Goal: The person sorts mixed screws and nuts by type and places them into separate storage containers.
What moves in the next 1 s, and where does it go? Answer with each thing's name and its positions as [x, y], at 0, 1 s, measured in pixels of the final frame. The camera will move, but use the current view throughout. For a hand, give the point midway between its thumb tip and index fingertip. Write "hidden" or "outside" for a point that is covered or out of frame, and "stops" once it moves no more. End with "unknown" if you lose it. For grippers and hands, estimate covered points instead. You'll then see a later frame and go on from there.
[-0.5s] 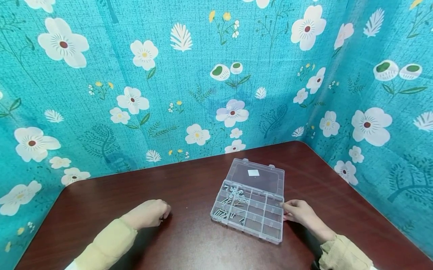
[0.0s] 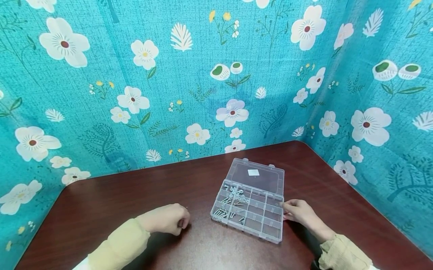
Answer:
left hand: [185, 230] [239, 214]

